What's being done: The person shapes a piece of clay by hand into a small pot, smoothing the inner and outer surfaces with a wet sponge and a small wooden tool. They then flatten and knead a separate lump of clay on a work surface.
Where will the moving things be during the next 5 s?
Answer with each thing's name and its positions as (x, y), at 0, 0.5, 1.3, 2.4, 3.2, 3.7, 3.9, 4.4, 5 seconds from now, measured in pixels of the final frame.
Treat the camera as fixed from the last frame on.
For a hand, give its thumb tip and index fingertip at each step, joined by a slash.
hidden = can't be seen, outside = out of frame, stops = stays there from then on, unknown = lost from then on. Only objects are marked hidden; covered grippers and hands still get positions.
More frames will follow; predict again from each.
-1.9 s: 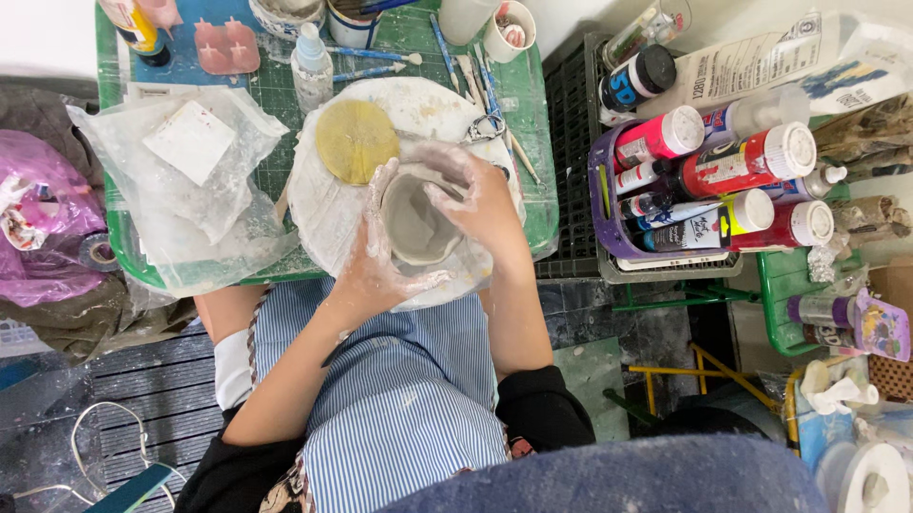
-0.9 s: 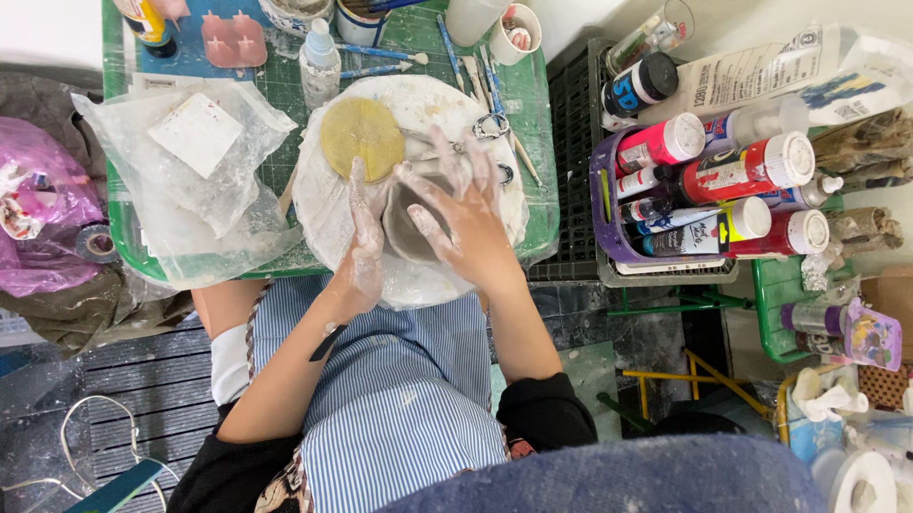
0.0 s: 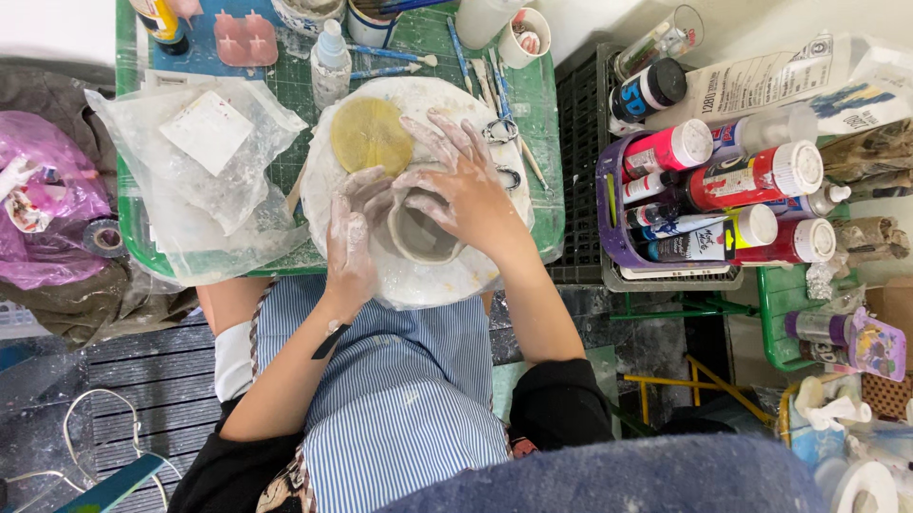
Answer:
left hand: (362, 214)/(372, 173) (399, 213)/(381, 177) (404, 214)/(381, 152) (408, 208)/(385, 147) (410, 216)/(387, 166) (406, 212)/(394, 167) (405, 212)/(387, 168) (406, 201)/(392, 149) (413, 200)/(414, 164)
right hand: (412, 208)/(403, 187) (410, 206)/(405, 178) (413, 206)/(415, 183) (427, 196)/(423, 172) (425, 212)/(418, 189) (426, 207)/(420, 179) (422, 197)/(418, 181) (465, 195)/(457, 162) (477, 218)/(462, 186)

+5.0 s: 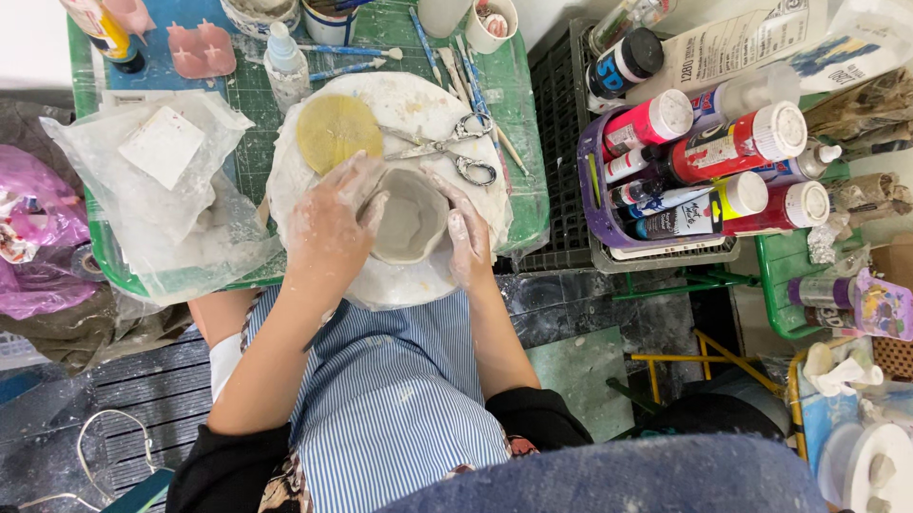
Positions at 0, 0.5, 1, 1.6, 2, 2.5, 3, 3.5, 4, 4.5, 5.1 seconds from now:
small grey clay pot: (407, 217) (402, 217) (399, 215) (401, 212) (392, 211) (388, 215) (389, 224) (389, 232) (391, 219) (391, 211) (388, 170)
left hand: (383, 197)/(380, 160) (370, 186)/(371, 170) (422, 274)/(354, 174) (416, 262)/(411, 243) (408, 266)/(331, 179) (402, 255)/(331, 181) (396, 259)/(355, 196) (401, 258)/(352, 189) (412, 263)/(314, 170) (409, 251)/(320, 166) (401, 218)/(332, 119)
right hand: (451, 210)/(435, 178) (443, 210)/(431, 177) (433, 223)/(436, 171) (426, 250)/(428, 236) (459, 201)/(427, 169) (451, 214)/(431, 171) (453, 225)/(430, 177) (450, 232)/(419, 185) (484, 215)/(458, 166) (459, 202)/(430, 164) (462, 144)/(424, 121)

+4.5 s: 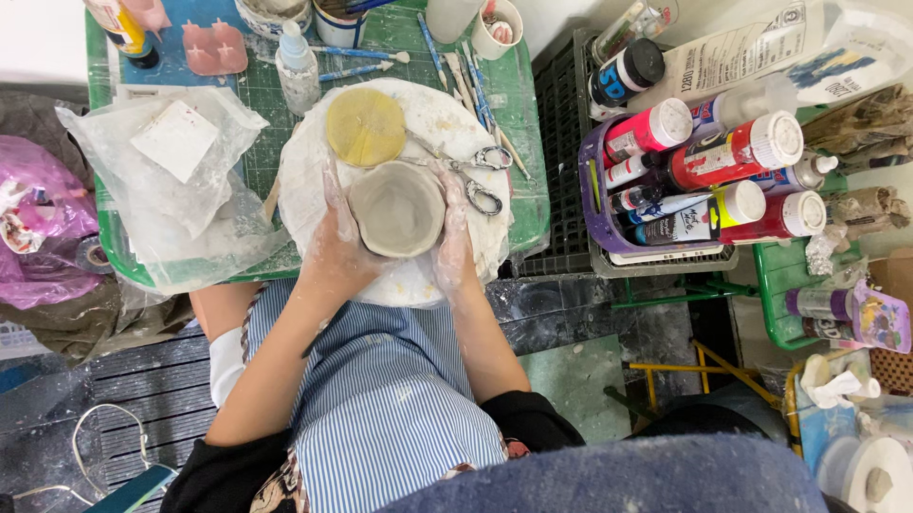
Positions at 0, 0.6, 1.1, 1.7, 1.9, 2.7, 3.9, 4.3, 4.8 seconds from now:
small grey clay pot: (397, 209) (396, 169) (402, 148) (449, 168) stops
round white pottery turntable: (394, 192) (396, 171) (399, 158) (405, 158) (402, 157) (403, 152) (401, 160) (413, 156) (421, 146)
thin metal-tipped sculpting tool: (515, 154) (515, 154) (515, 154) (515, 154) (515, 154) (515, 154) (515, 154) (537, 155) (551, 156)
left hand: (413, 250)/(328, 164) (405, 218)/(341, 118) (401, 205)/(330, 88) (397, 238)/(319, 117) (385, 231)/(329, 149) (384, 230)/(339, 160) (346, 207)/(344, 180) (383, 218)/(379, 172) (355, 195)/(356, 144)
right hand: (463, 202)/(435, 165) (467, 146)/(430, 124) (473, 127)/(431, 105) (497, 182)/(506, 146) (447, 213)/(468, 158) (448, 228)/(489, 176) (485, 222)/(497, 191) (537, 173)/(539, 156) (522, 190)/(531, 173)

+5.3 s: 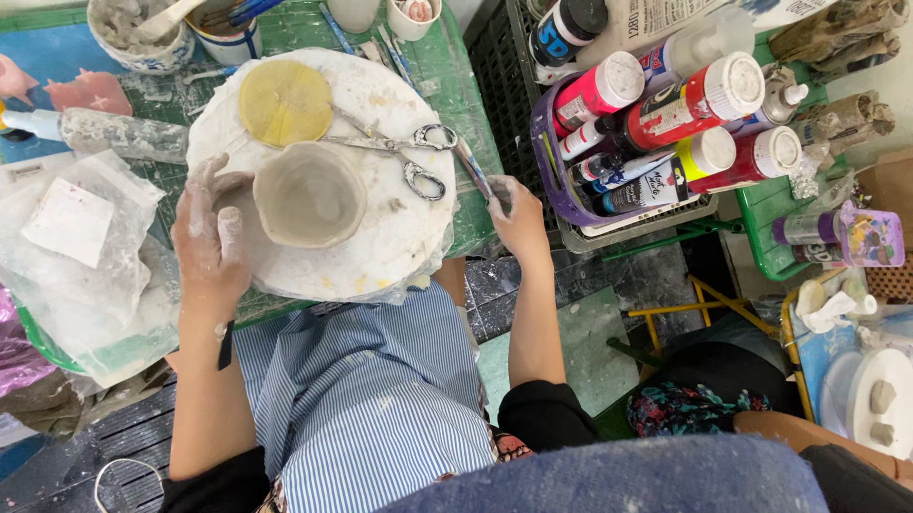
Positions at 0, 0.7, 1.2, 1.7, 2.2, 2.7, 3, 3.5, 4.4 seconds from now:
wooden modelling tool: (155, 263) (155, 263) (122, 244) (74, 283) (452, 284) (409, 294) (395, 292) (374, 303) (382, 288)
thin metal-tipped sculpting tool: (475, 172) (488, 212) (471, 221) stops
left hand: (234, 202)/(220, 156) (235, 257)/(205, 234) (201, 257)/(169, 229) (221, 298)/(171, 265) (362, 293)/(339, 250) (364, 285)/(312, 234) (364, 284)/(312, 231) (367, 285)/(313, 230) (398, 290)/(334, 247)
right hand: (492, 197)/(491, 178) (485, 212)/(495, 190) (483, 193)/(488, 168) (397, 261)/(400, 236) (477, 271)/(476, 267) (419, 290)/(432, 281) (412, 280)/(421, 278) (397, 288)/(401, 285) (403, 274)/(413, 275)

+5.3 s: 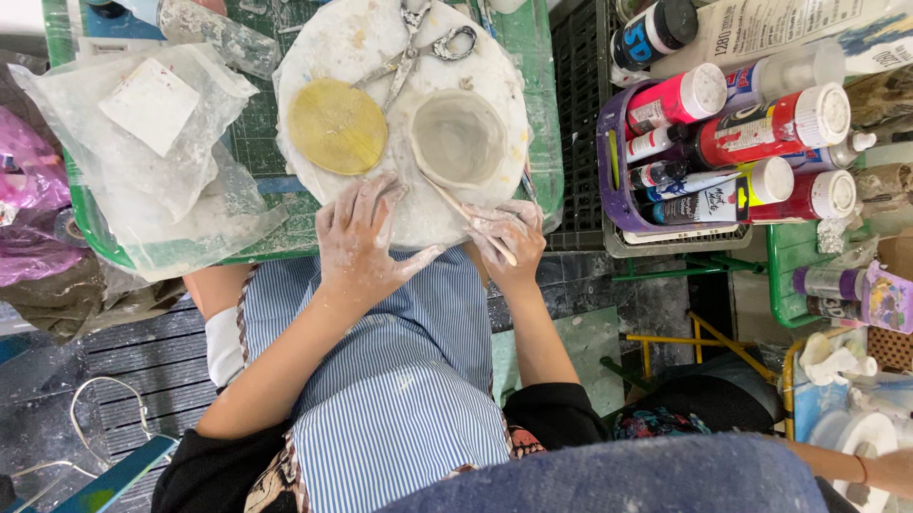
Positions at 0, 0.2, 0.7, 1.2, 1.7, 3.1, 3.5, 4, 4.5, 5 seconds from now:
small grey clay pot: (458, 140) (458, 140) (458, 140) (458, 140) (458, 140) (458, 140) (458, 140) (458, 140) (347, 71) (350, 63)
wooden modelling tool: (469, 219) (481, 231) (485, 228) (480, 224) (439, 223) (459, 208) (447, 198) (429, 175) (434, 185) (430, 166)
left hand: (439, 251)/(396, 189) (428, 245)/(390, 179) (404, 219)/(365, 158) (352, 201)/(324, 146) (384, 233)/(326, 145) (372, 224)/(312, 122) (340, 205)/(315, 104) (322, 178)/(300, 113) (378, 208)/(307, 75) (380, 205)/(316, 71)
right hand: (469, 223)/(479, 223) (472, 232)/(485, 232) (475, 232)/(491, 230) (471, 230)/(485, 224) (432, 234)/(446, 230) (446, 215)/(454, 203) (446, 205)/(458, 196) (432, 191)/(439, 176) (476, 202)/(460, 172) (478, 187)/(454, 168)

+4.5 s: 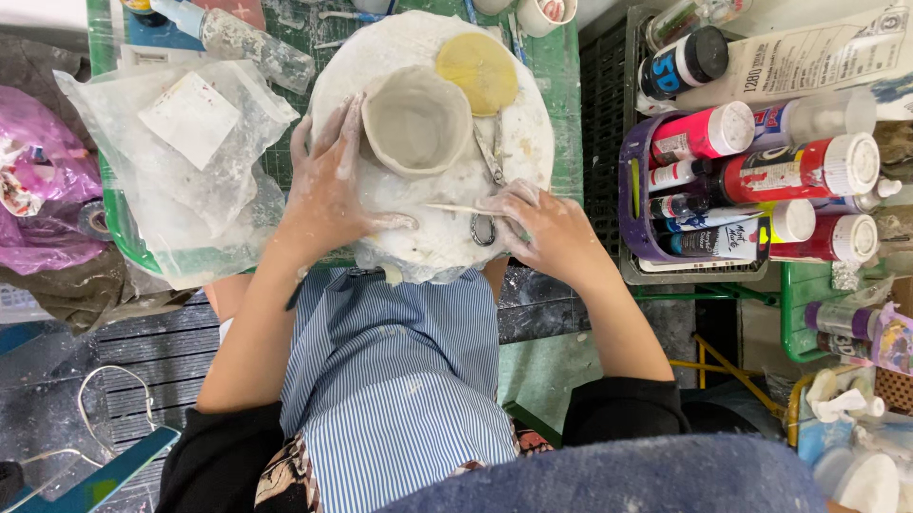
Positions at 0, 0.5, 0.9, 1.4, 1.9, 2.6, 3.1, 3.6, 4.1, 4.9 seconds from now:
small grey clay pot: (417, 121) (418, 113) (424, 108) (429, 102) (437, 94) (426, 96) (417, 120) (420, 130) (421, 145) (436, 159)
wooden modelling tool: (464, 209) (460, 190) (465, 179) (470, 174) (478, 164) (472, 158) (460, 192) (448, 197) (453, 214) (440, 226)
left hand: (408, 229)/(354, 100) (410, 226)/(362, 97) (405, 225)/(365, 95) (404, 218)/(369, 90) (404, 215)/(384, 83) (393, 200)/(373, 74) (420, 215)/(358, 104) (434, 221)/(362, 120) (433, 237)/(367, 156) (436, 255)/(365, 176)
right hand: (503, 229)/(491, 199) (505, 213)/(484, 194) (498, 195)/(483, 181) (512, 185)/(495, 173) (516, 171)/(496, 159) (520, 166)/(506, 152) (505, 218)/(484, 196) (490, 238)/(476, 206) (489, 253)/(477, 222) (473, 262)/(466, 240)

